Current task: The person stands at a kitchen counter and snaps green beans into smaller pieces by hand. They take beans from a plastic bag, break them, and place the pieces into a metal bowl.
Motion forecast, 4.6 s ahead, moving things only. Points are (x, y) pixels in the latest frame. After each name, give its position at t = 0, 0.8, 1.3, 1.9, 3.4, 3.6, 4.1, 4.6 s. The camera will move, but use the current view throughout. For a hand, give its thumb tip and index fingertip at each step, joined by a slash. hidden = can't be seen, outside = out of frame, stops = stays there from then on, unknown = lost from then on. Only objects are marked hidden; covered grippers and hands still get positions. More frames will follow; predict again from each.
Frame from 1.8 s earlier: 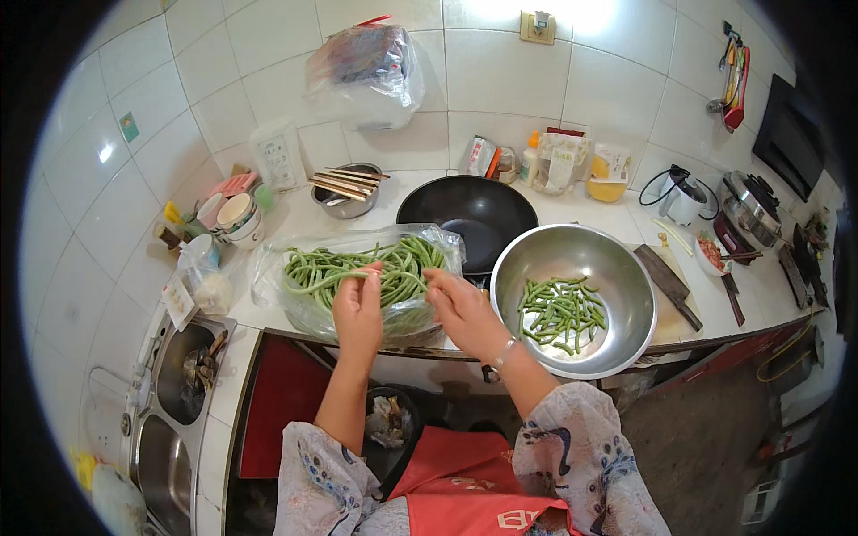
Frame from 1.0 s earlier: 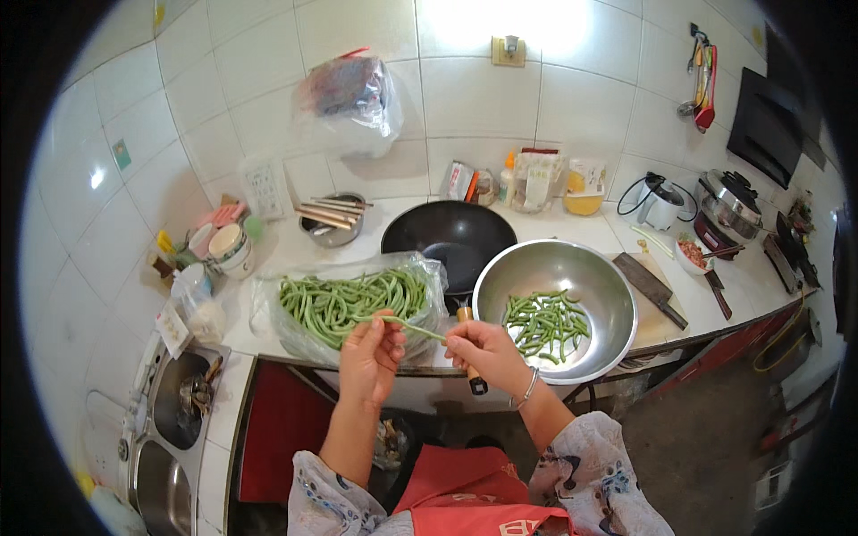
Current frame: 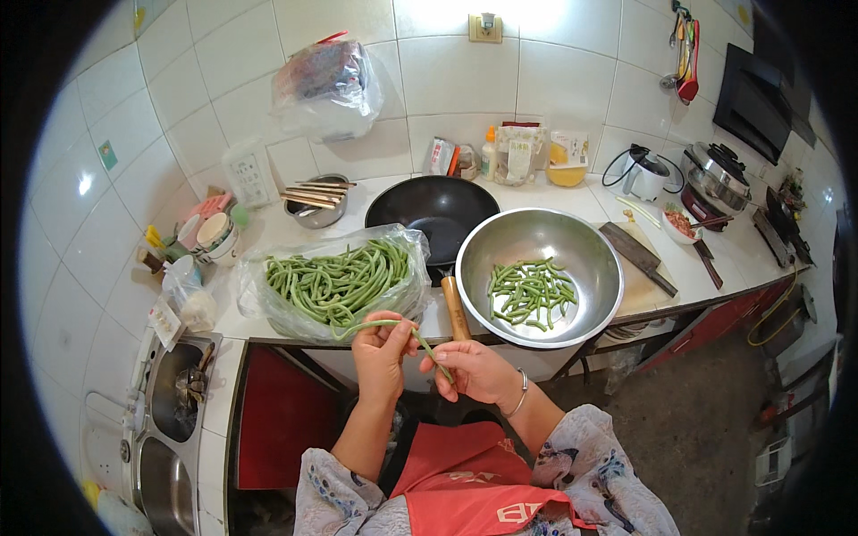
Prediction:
long green bean: (399, 324) (409, 315) (420, 268) (419, 250) (424, 295) (431, 290) (398, 300) (415, 306)
handful of green bean pieces: hidden hidden hidden hidden hidden (481, 298) (437, 306) (444, 314)
left hand: (405, 322)/(398, 317) (416, 315)/(416, 308) (437, 269)/(439, 262) (458, 245)/(460, 236) (407, 299)/(409, 291) (406, 287)/(412, 281) (380, 292)/(385, 282) (393, 297)/(400, 295)
right hand: (441, 352)/(427, 368) (456, 348)/(442, 358) (488, 295)/(477, 301) (503, 250)/(502, 252) (486, 273)/(488, 278) (473, 271)/(464, 284) (434, 309)/(429, 317) (439, 286)/(429, 300)

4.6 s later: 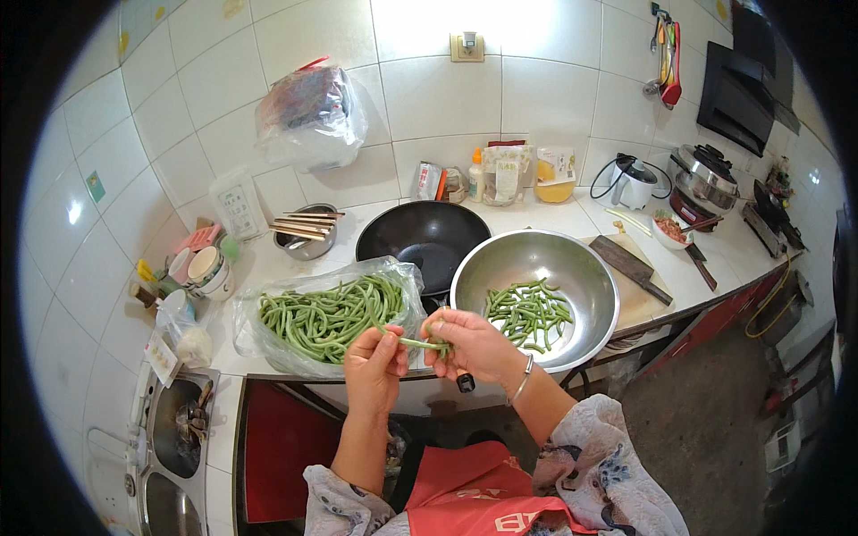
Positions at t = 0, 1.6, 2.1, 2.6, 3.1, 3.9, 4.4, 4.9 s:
long green bean: (412, 343) (431, 325) (427, 333) (431, 323) hidden hidden hidden hidden
long green bean: hidden hidden hidden hidden hidden hidden (300, 297) (283, 221)
handful of green bean pieces: (441, 348) (463, 327) (493, 314) (516, 308) (562, 299) (520, 299) hidden hidden
left hand: (389, 335)/(396, 333) (426, 320)/(420, 326) (437, 340)/(431, 335) (431, 326)/(434, 317) (470, 312)/(471, 302) (334, 348)/(336, 335) (284, 296)/(286, 295) (243, 223)/(247, 215)
right hand: (434, 322)/(425, 335) (449, 330)/(443, 338) (479, 312)/(473, 316) (534, 287)/(514, 286) (581, 280)/(564, 274) (555, 279)/(545, 256) (520, 293)/(507, 270) (372, 318)/(372, 292)

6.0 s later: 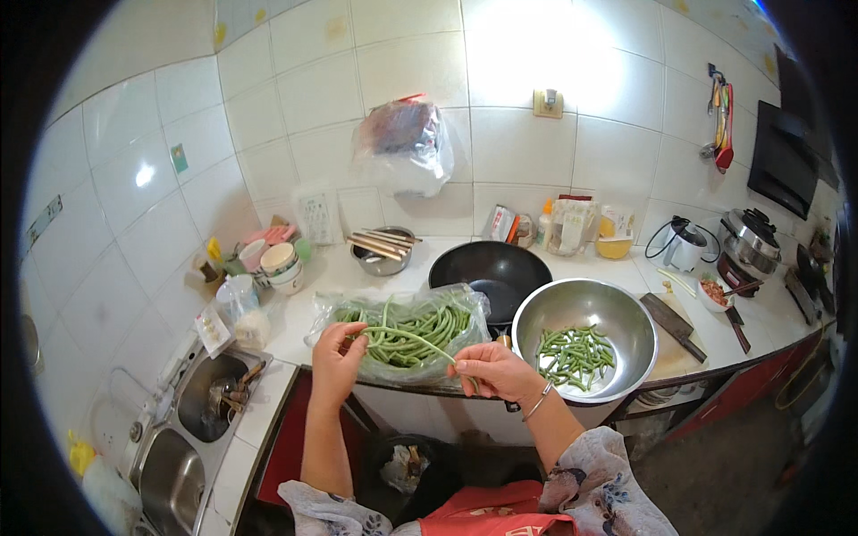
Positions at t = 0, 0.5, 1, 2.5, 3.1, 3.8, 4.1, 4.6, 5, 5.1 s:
long green bean: (406, 335) (433, 321) (419, 312) (432, 338) (424, 343) (442, 344) (431, 342) (442, 334) (426, 338) (433, 333)
left hand: (363, 336)/(361, 325) (412, 321)/(427, 319) (396, 304)/(405, 300) (410, 328)/(418, 326) (418, 340)/(426, 337) (444, 341)/(453, 342) (444, 341)/(452, 338) (434, 330)/(439, 327) (448, 337)/(454, 335) (449, 333)/(456, 331)
right hand: (459, 359)/(451, 369) (477, 364)/(466, 376) (463, 365)/(463, 361) (482, 328)/(471, 335) (471, 364)/(471, 368) (471, 347)/(466, 359) (470, 363)/(466, 371) (487, 353)/(491, 354) (511, 324)/(514, 327) (494, 326)/(488, 333)

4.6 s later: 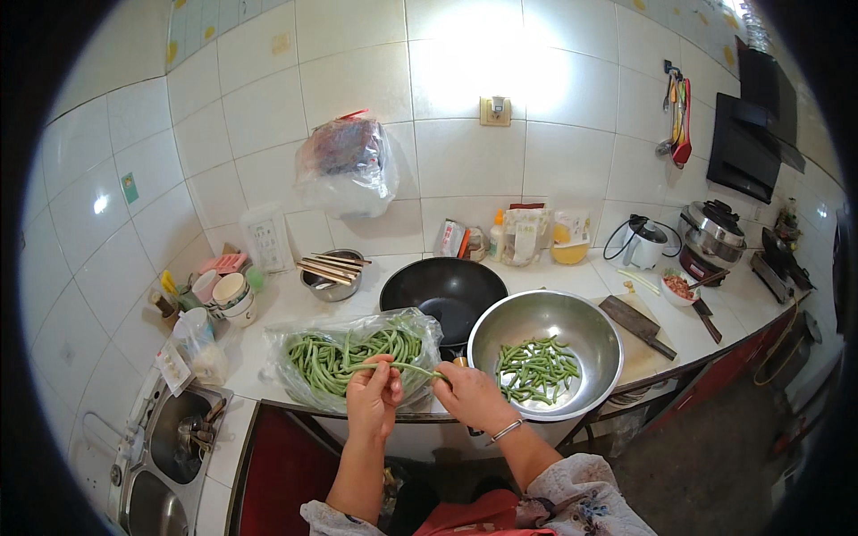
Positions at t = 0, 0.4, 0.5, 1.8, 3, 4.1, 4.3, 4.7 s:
long green bean: (390, 364) (373, 373) (380, 365) (328, 346) (321, 384) (360, 390) (324, 406) (368, 376)
left hand: (381, 362)/(387, 358) (395, 370)/(401, 367) (396, 365)/(404, 363) (379, 372)/(385, 368) (360, 390)/(368, 389) (372, 391)/(372, 383) (366, 400)/(368, 396) (383, 383)/(388, 380)
right hand: (440, 380)/(444, 379) (462, 348)/(466, 350) (443, 352)/(438, 360) (447, 358)/(454, 360) (441, 358)/(444, 362) (422, 385)/(420, 397) (439, 360)/(433, 367) (416, 405)/(409, 409)

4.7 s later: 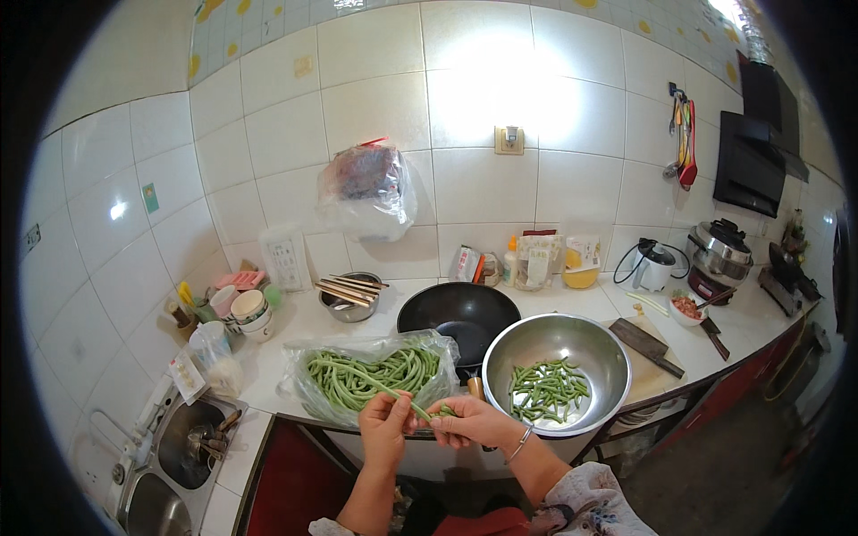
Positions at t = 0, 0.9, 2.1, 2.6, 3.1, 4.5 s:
long green bean: (389, 391) (407, 396) (407, 401) (414, 395) (427, 405) (431, 394)
left hand: (403, 398)/(408, 396) (416, 396)/(420, 396) (391, 392)/(398, 391) (397, 387)/(399, 382) (421, 405)/(415, 397) (423, 399)/(420, 392)
right hand: (434, 419)/(427, 423) (442, 402)/(436, 409) (438, 404)/(435, 410) (439, 409)/(434, 420) (443, 396)/(441, 406) (455, 382)/(450, 386)

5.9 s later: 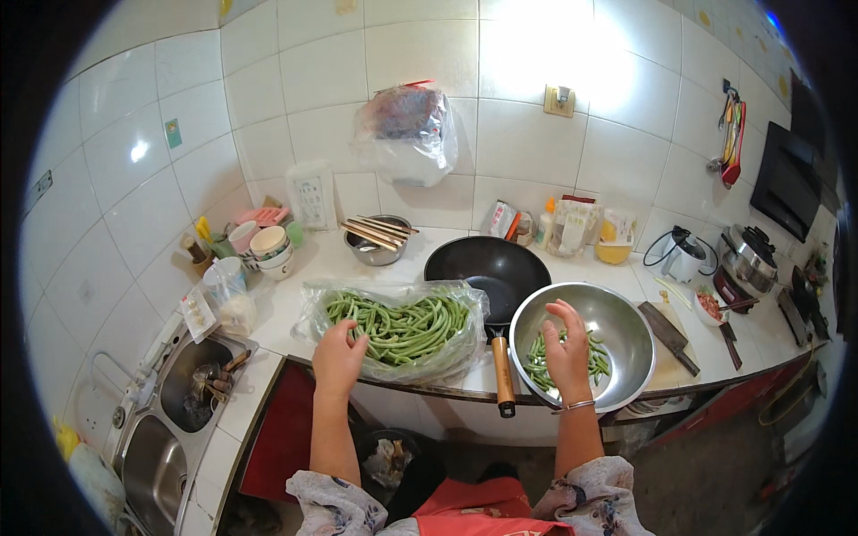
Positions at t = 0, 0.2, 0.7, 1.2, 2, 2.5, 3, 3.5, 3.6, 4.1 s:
long green bean: hidden (375, 324) (407, 321) (409, 320) (448, 327) (446, 339) (470, 336) (479, 330) (479, 322) (489, 328)
left hand: (362, 339)/(354, 326) (372, 332)/(358, 309) (373, 314)/(366, 315) (378, 320)/(375, 318) (367, 311)/(377, 305) (362, 313)/(371, 306) (360, 306)/(372, 302) (358, 307)/(361, 298) (346, 298)/(349, 288) (375, 318)/(384, 313)
right hand: (550, 325)/(551, 311) (541, 329)/(544, 317) (477, 344)/(475, 326) (462, 343)/(461, 343) (554, 342)/(543, 346) (550, 358)/(541, 359) (583, 353)/(575, 354) (636, 349)/(626, 343) (631, 345)/(620, 340) (671, 328)/(656, 328)

